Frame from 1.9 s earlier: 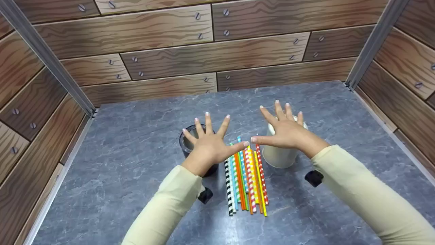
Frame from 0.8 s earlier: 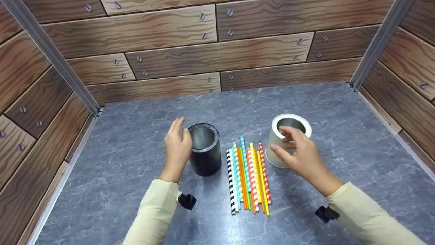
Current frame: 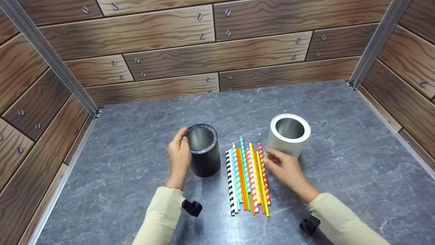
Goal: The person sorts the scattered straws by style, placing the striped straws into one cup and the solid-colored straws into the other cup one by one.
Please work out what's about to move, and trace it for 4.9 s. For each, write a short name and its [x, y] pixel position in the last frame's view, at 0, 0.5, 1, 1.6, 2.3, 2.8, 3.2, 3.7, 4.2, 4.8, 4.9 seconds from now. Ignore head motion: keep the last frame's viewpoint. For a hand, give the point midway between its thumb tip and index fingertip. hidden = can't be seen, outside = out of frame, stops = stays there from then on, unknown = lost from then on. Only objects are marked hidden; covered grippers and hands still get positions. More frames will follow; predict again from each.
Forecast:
red polka-dot straw: [264, 174] [264, 174] [262, 176] [261, 175] [262, 173] [259, 167] [254, 161] [250, 160] [246, 159] [219, 177] [217, 177]
right hand: [269, 158] [265, 163] [261, 165] [261, 164] [262, 164] [261, 158] [258, 153] [256, 151] [253, 150] [243, 159] [244, 159]

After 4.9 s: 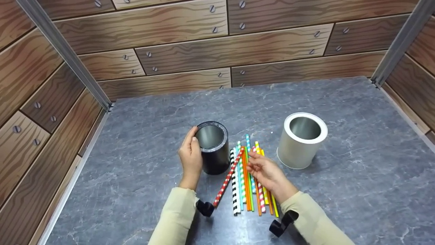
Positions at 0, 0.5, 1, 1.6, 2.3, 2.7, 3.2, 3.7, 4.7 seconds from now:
right hand: [254, 158] [264, 156] [264, 161] [258, 164] [257, 163] [258, 164] [255, 162] [253, 160] [257, 159]

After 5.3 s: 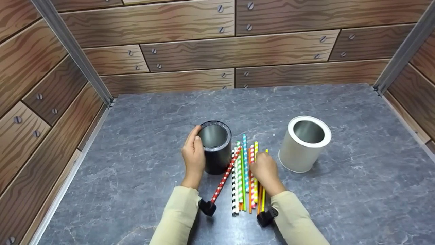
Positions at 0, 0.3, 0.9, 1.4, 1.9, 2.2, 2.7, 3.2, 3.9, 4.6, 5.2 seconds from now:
yellow and white striped straw: [256, 174] [257, 172] [255, 165] [252, 134] [247, 105] [235, 111] [230, 121] [226, 126] [225, 132] [224, 136] [224, 136]
right hand: [259, 166] [260, 165] [262, 153] [260, 125] [257, 103] [245, 110] [236, 125] [232, 133] [231, 140] [238, 138] [258, 141]

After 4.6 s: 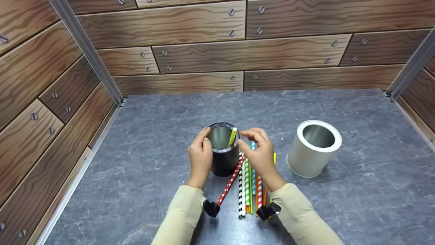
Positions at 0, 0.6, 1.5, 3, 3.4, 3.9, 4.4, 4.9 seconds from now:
pink and white striped straw: [260, 184] [260, 184] [261, 178] [262, 169] [262, 161] [263, 144] [267, 119] [264, 112]
right hand: [247, 140] [266, 144] [262, 158] [268, 146] [267, 137] [272, 119] [282, 98] [284, 99]

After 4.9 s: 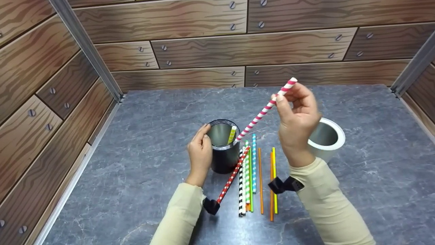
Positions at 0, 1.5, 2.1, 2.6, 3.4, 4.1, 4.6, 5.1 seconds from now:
pink and white striped straw: [266, 110] [236, 131] stops
right hand: [286, 95] [248, 127] [243, 132] [243, 132] [263, 137] [259, 143] [258, 147] [259, 148]

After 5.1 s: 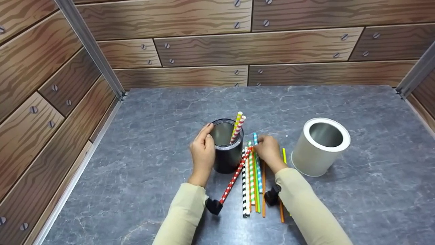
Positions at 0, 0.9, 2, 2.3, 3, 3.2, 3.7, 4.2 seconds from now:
blue and white striped straw: [258, 163] [264, 157] [266, 156] [266, 157] [277, 148] hidden hidden [287, 122]
right hand: [262, 148] [265, 142] [267, 137] [267, 137] [269, 126] [270, 123] [276, 117] [289, 111]

